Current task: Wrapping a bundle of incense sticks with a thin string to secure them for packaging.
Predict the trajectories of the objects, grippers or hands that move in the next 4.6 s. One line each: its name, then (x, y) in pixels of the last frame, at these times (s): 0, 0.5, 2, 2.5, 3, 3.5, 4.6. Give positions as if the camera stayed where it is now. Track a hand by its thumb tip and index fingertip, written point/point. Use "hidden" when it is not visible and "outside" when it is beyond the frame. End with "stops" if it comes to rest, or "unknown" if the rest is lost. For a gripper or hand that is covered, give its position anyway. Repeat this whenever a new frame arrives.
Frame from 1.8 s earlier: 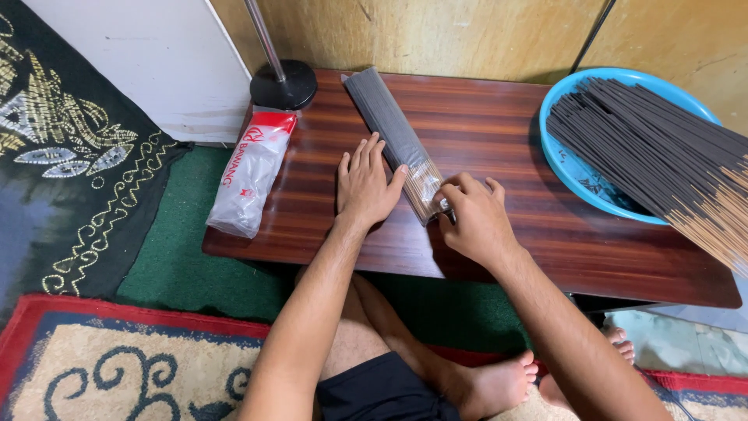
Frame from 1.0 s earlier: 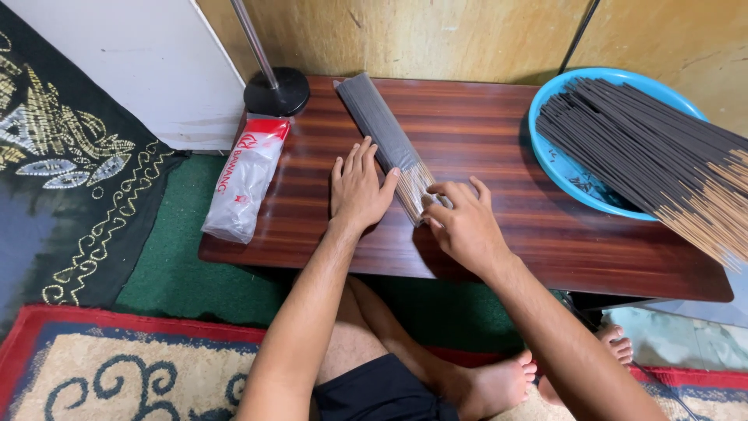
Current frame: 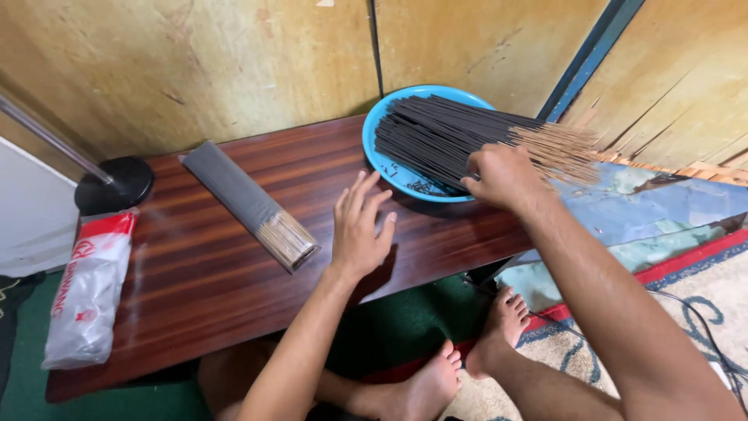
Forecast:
pair of black incense sticks: hidden (480, 192) (319, 271) (371, 269) (385, 305) (378, 306) (375, 309)
left hand: (393, 217)/(392, 195) (398, 219)/(397, 205) (273, 256)/(281, 243) (308, 262)/(270, 225) (300, 273)/(272, 261) (284, 269)/(276, 269) (278, 268)/(273, 269)
right hand: (469, 184)/(476, 177) (462, 176)/(469, 170) (303, 281)/(300, 271) (333, 259)/(330, 253) (328, 279)/(332, 276) (331, 287)/(336, 284) (312, 281)/(316, 277)

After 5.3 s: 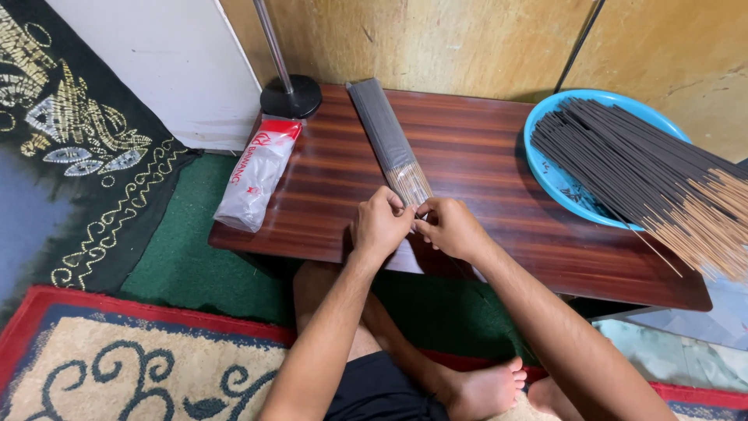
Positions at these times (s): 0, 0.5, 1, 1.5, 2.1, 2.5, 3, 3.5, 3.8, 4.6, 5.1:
pair of black incense sticks: (467, 271) (463, 281) (448, 282) (443, 264) (424, 246) (414, 229) (409, 219) (406, 218) (407, 217) (404, 208) (404, 206)
left hand: (411, 212)/(399, 212) (408, 212)/(395, 213) (411, 214)/(399, 216) (406, 204)/(391, 210) (405, 183)/(394, 155) (409, 184)/(395, 156) (407, 181)/(393, 155) (407, 183)/(393, 157) stops
right hand: (418, 228)/(419, 219) (430, 246)/(432, 243) (426, 240)/(425, 236) (422, 230)/(423, 226) (408, 226)/(424, 221) (409, 215)/(415, 222) (413, 221)/(420, 226) (419, 237)/(424, 244) (418, 231)/(426, 237) (411, 219)/(417, 227) (411, 219)/(417, 226)

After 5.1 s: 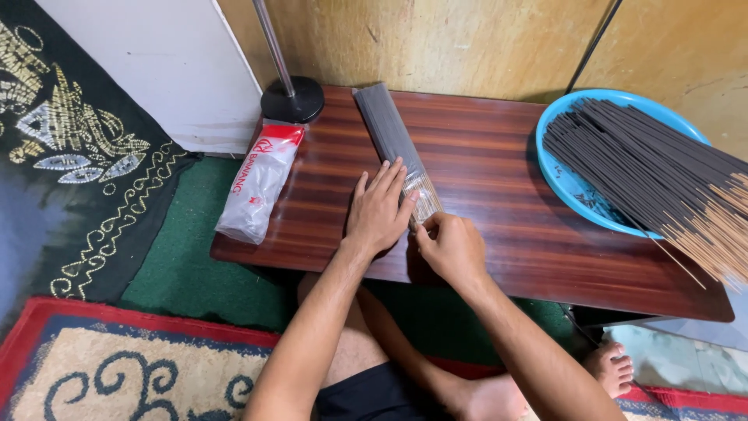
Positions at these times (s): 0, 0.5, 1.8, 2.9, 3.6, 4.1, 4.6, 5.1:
right hand: (419, 231)/(425, 238) (419, 238)/(423, 240) (419, 235)/(432, 233) (424, 235)/(437, 229) (430, 235)/(441, 226) (435, 237)/(443, 228) (443, 233)/(452, 222) (445, 233)/(454, 219)

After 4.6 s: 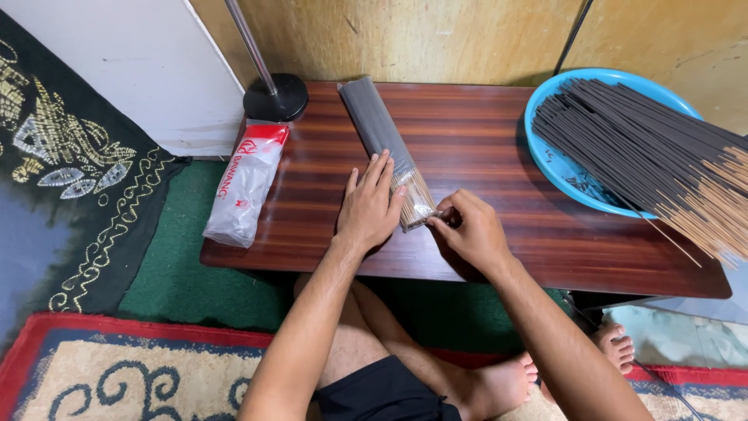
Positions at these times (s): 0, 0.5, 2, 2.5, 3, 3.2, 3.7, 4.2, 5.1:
right hand: (433, 222)/(440, 212) (435, 223)/(443, 208) (414, 214)/(417, 209) (429, 218)/(432, 213) (425, 222)/(428, 211) (423, 221)/(428, 211) (420, 223)/(427, 211) (517, 202)/(526, 179) (662, 234)/(683, 221)

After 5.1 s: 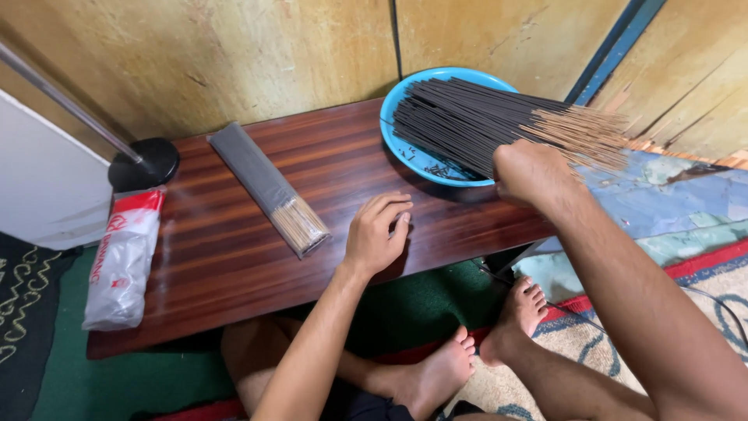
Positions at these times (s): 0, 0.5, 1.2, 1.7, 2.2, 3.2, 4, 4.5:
pair of black incense sticks: (503, 181) (309, 235) (291, 262) (357, 276) (374, 294) (370, 297) (353, 290) (359, 290)
left hand: (407, 214)/(412, 206) (277, 225)/(280, 207) (218, 245)/(229, 231) (292, 263)/(272, 255) (292, 262)/(279, 260) (287, 261)/(274, 262) (295, 256)/(281, 261) (289, 253)/(277, 261)
right hand: (495, 192)/(507, 177) (353, 244)/(353, 233) (279, 270)/(275, 256) (320, 259)/(323, 256) (338, 275)/(342, 272) (330, 277)/(332, 272) (304, 264)/(311, 247) (319, 267)/(320, 261)

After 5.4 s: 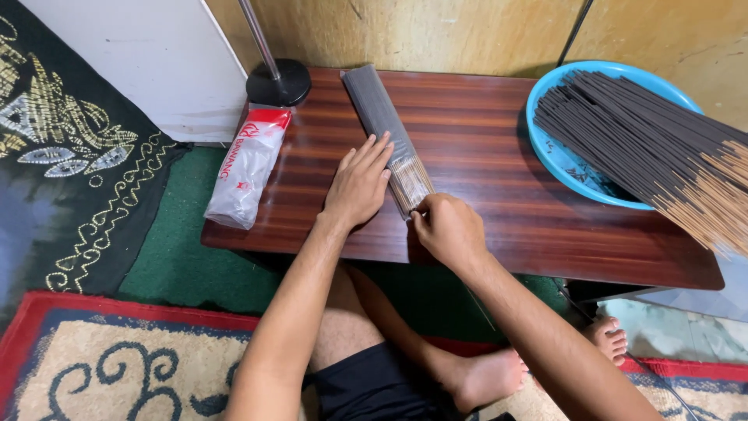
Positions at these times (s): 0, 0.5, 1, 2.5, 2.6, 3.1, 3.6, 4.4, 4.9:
pair of black incense sticks: (439, 255) (432, 243) (415, 230) (400, 208) (400, 209) (401, 205) hidden hidden hidden
right hand: (418, 219)/(424, 215) (417, 223)/(424, 227) (414, 227)/(421, 233) (417, 231)/(426, 238) (420, 233)/(427, 240) (419, 226)/(424, 232) (415, 223)/(418, 221) (411, 219)/(424, 217) (426, 216)/(431, 198)

